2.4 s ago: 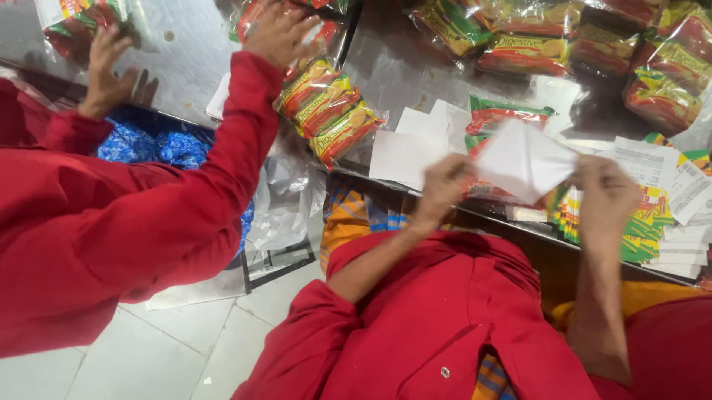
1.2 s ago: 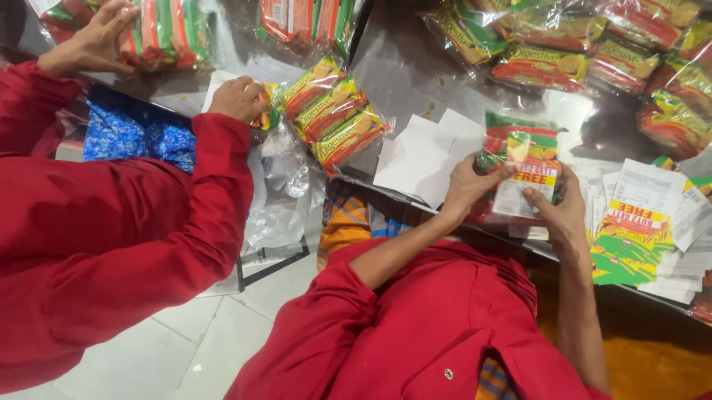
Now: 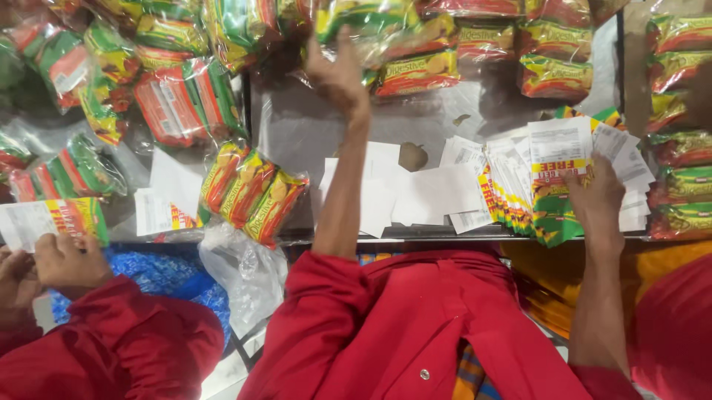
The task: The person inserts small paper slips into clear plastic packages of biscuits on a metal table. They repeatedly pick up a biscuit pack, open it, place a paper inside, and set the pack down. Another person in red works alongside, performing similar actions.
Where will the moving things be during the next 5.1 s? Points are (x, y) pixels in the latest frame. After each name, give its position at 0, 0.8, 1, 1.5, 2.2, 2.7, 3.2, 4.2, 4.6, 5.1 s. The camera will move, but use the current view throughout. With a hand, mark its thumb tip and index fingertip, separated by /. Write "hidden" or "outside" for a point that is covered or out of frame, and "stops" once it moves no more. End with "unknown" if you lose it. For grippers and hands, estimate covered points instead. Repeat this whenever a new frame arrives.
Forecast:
printed promo sticker: (560, 167) (557, 156) (559, 156) (553, 171) (545, 151) (550, 147) (477, 115) (440, 131) (432, 140) (442, 144)
left hand: (351, 16)/(327, 12) (480, 216)/(489, 187) (487, 187)/(489, 164) (538, 123)/(531, 127) (522, 128)/(513, 126) (531, 126)/(524, 124) (489, 129)/(494, 130) (446, 162)/(444, 156) (428, 167)/(432, 168) (404, 172)/(408, 167)
right hand: (562, 174)/(590, 157) (560, 118)/(570, 96) (577, 109)/(581, 102) (589, 119)/(585, 117) (531, 144)/(569, 114) (580, 117)/(578, 113) (497, 144)/(503, 136) (471, 147)/(463, 152) (438, 177)/(439, 161) (464, 153)/(461, 161)

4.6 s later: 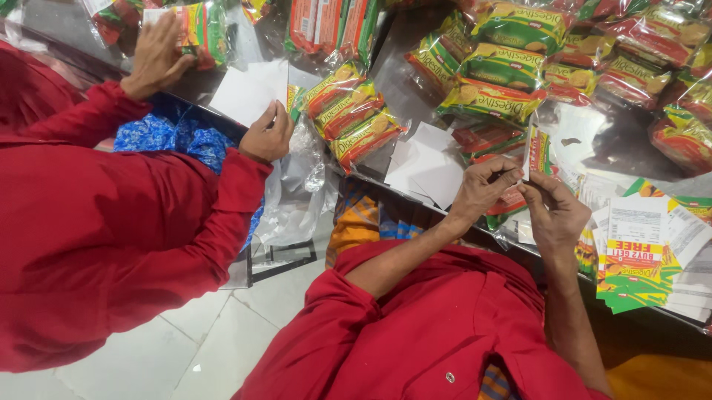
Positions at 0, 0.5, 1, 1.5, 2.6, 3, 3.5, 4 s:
clear bag of biscuit packs: (495, 161) (495, 161) (495, 161) (495, 161) (541, 187) hidden hidden hidden
printed promo sticker: (536, 150) (540, 161) (590, 175) (563, 197) (548, 189) hidden hidden hidden
white backing paper: hidden (517, 167) (393, 130) stops
clear bag of biscuit packs: (503, 67) (503, 67) (503, 67) (503, 67) (503, 67) (503, 67) (493, 78) (489, 74)
left hand: (519, 174)/(520, 178) (487, 171)/(494, 168) (482, 178)/(494, 157) (534, 255)/(542, 235) (535, 183)/(524, 169) (401, 13)/(393, 2) (459, 104)/(437, 86) (488, 99)/(465, 117)
right hand: (524, 187)/(532, 174) (557, 178)/(550, 185) (634, 225)/(616, 212) (604, 202)/(587, 200) (573, 197)/(598, 185) (610, 191)/(614, 182) (545, 172)/(548, 163) (641, 225)/(653, 218)

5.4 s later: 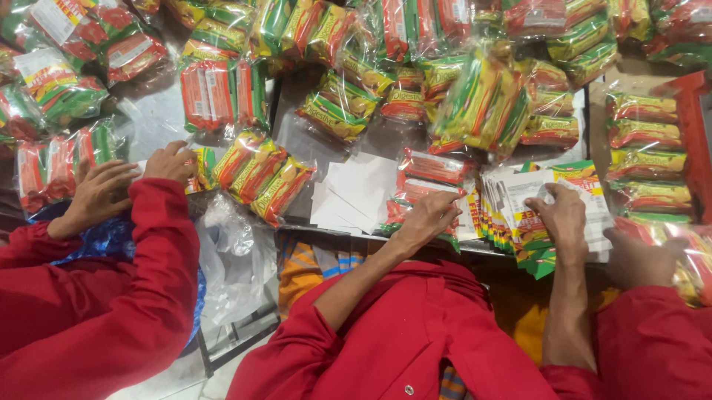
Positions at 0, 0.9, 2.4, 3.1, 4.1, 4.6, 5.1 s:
clear bag of biscuit packs: (428, 194) (416, 196) (416, 196) (416, 196) (424, 194) (427, 191) (348, 152)
printed promo sticker: (534, 211) (504, 186) (444, 156) (432, 154) (436, 201) (433, 206) (354, 168)
left hand: (460, 213)/(462, 192) (465, 198)/(467, 196) (419, 191)/(425, 190) (408, 195)/(413, 192) (409, 206)/(414, 196) (426, 186)/(410, 168) (314, 164)/(319, 168)
right hand: (530, 200)/(553, 186) (519, 168)/(526, 163) (443, 186)/(439, 182) (419, 194)/(422, 190) (457, 222)/(461, 219) (460, 218)/(463, 215) (451, 212)/(447, 198)

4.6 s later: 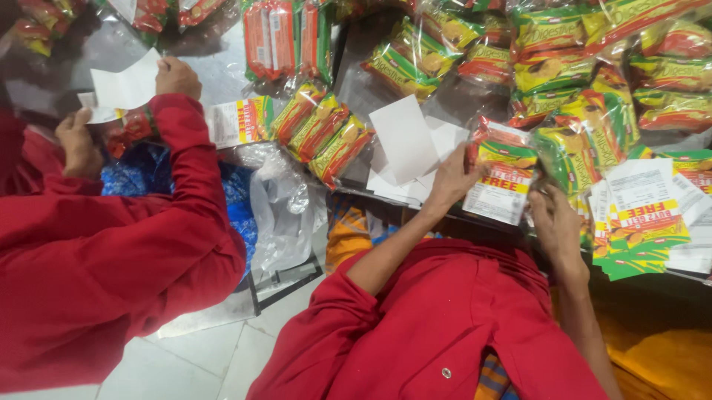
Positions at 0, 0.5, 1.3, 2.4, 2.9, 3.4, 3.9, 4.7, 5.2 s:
clear bag of biscuit packs: (503, 167) (423, 115) hidden hidden hidden hidden hidden hidden hidden
printed promo sticker: (501, 181) (419, 133) hidden hidden hidden hidden hidden hidden hidden
clear bag of biscuit packs: (584, 133) (584, 133) (585, 127) (501, 159) (489, 160) (489, 160) (489, 160) (507, 163) (471, 125)
printed promo sticker: hidden hidden (617, 211) (588, 231) (555, 140) (523, 152) (588, 129) (513, 166) (478, 136)
white backing paper: hidden hidden hidden hidden hidden hidden (365, 83) (424, 139) (424, 139)
left hand: (498, 159)/(481, 137) (378, 125)/(382, 129) (560, 158)/(540, 136) (548, 205)/(548, 186) (515, 165)/(518, 170) (519, 175)/(518, 173) (340, 129)/(339, 127) (513, 138)/(506, 128) (431, 132)/(427, 124)
right hand: (530, 198)/(532, 194) (524, 192)/(521, 175) (633, 183)/(659, 167) (625, 200)/(624, 198) (566, 166)/(571, 159) (550, 175)/(550, 168) (594, 176)/(588, 180) (524, 198)/(535, 187) (545, 179)/(567, 148)

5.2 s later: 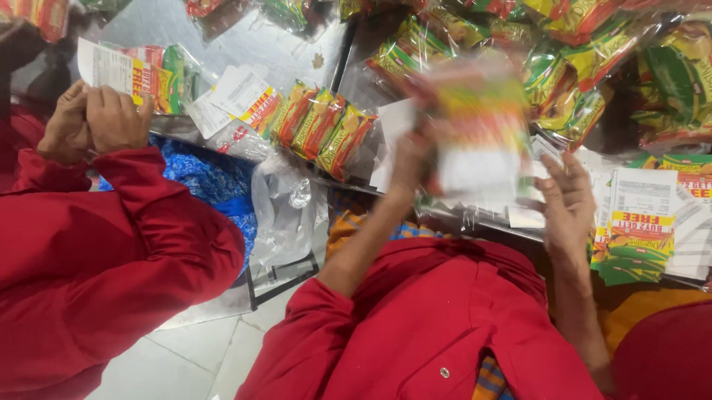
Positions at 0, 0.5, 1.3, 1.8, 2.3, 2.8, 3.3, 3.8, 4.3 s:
clear bag of biscuit packs: hidden hidden (499, 58) (435, 147) stops
printed promo sticker: hidden hidden (612, 228) (633, 224) (582, 164) (529, 154) (506, 145) (502, 147) (491, 146)
left hand: (433, 133)/(430, 126) (503, 96)/(497, 95) (466, 80)/(466, 83) (467, 225)/(475, 210) (542, 184)/(546, 187) (527, 181)/(526, 179) (515, 178)/(519, 174) (509, 178)/(512, 172) (502, 179)/(505, 179)
right hand: (542, 183)/(565, 154) (658, 207)/(663, 195) (625, 202)/(649, 186) (701, 199)/(703, 195) (633, 156)/(635, 140) (541, 181)/(547, 176) (526, 183)/(530, 171) (535, 175)/(528, 169) (514, 182)/(516, 174)

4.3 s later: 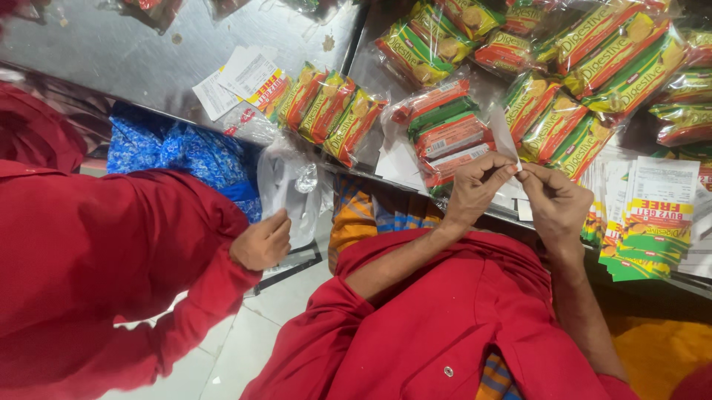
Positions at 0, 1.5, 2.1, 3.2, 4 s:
printed promo sticker: (503, 136) (345, 98) (347, 93) (355, 79) (464, 125)
white backing paper: hidden (374, 115) (286, 145) (333, 97) (315, 91)
left hand: (513, 169)/(516, 170) (373, 142)/(372, 138) (247, 182)/(244, 186) (310, 95)/(312, 92) (302, 128)/(310, 128)
right hand: (525, 173)/(527, 164) (473, 126)/(464, 104) (364, 105)/(385, 64) (400, 70)/(398, 57) (486, 141)/(508, 118)

